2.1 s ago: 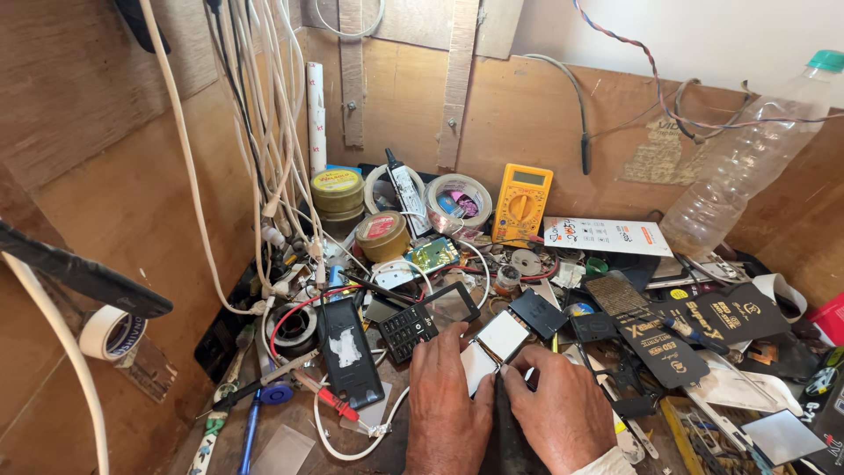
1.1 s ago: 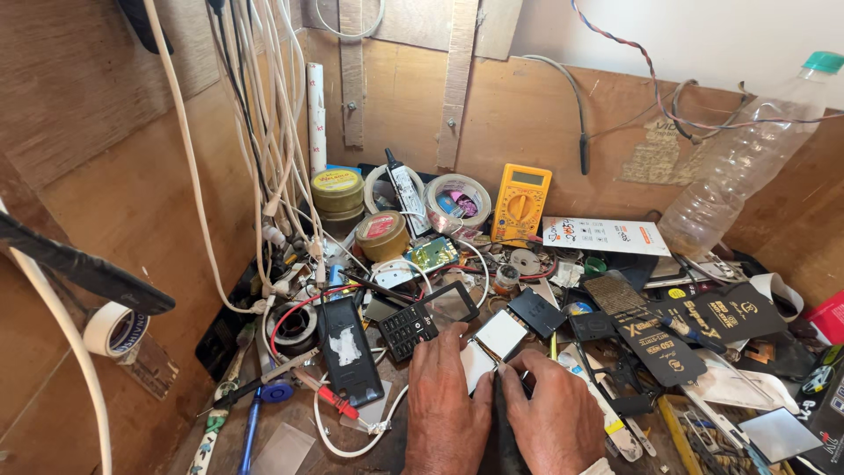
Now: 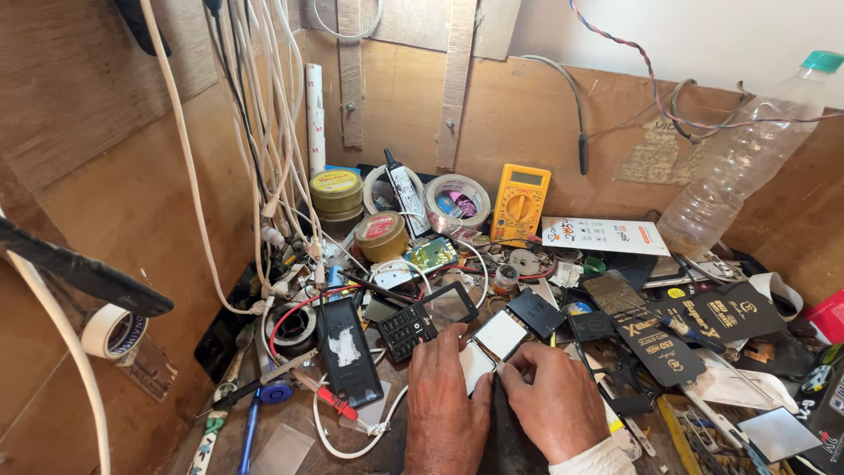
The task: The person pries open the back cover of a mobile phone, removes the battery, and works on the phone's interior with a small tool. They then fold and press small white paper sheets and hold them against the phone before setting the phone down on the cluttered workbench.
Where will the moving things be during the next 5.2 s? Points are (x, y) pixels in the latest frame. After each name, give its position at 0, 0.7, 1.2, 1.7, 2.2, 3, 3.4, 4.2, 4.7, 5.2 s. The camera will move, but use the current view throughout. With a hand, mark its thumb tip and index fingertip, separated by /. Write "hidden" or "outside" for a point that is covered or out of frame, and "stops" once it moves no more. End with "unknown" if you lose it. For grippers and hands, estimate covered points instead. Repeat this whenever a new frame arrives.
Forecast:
left hand: (483, 382)/(460, 324) (484, 380)/(458, 318) (483, 381)/(458, 321) (482, 383)/(461, 320) (482, 383)/(461, 322) (484, 383)/(478, 365) (478, 388)/(479, 364) (470, 401)/(482, 365) stops

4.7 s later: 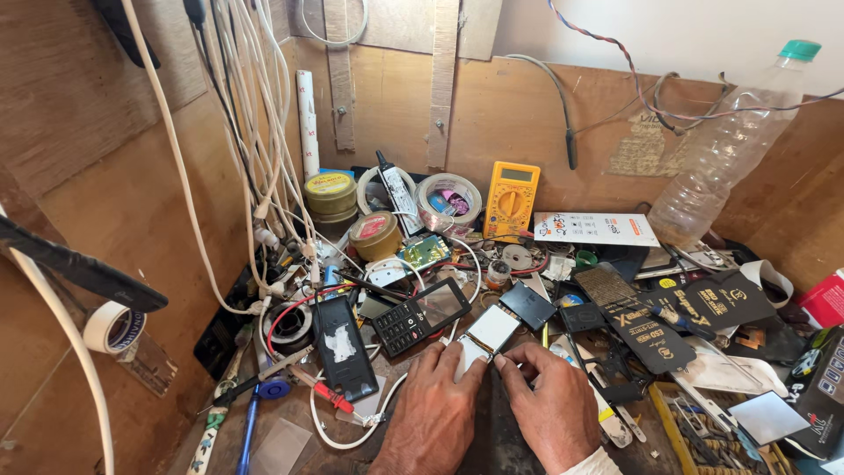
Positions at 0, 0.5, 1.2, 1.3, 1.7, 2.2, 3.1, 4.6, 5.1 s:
left hand: (464, 395)/(478, 357) (465, 391)/(476, 356) (471, 383)/(441, 310) (471, 382)/(440, 308) (469, 378)/(435, 307) (468, 379)/(433, 310) (454, 352)/(450, 309) (457, 369)/(479, 313) (448, 377)/(469, 324)

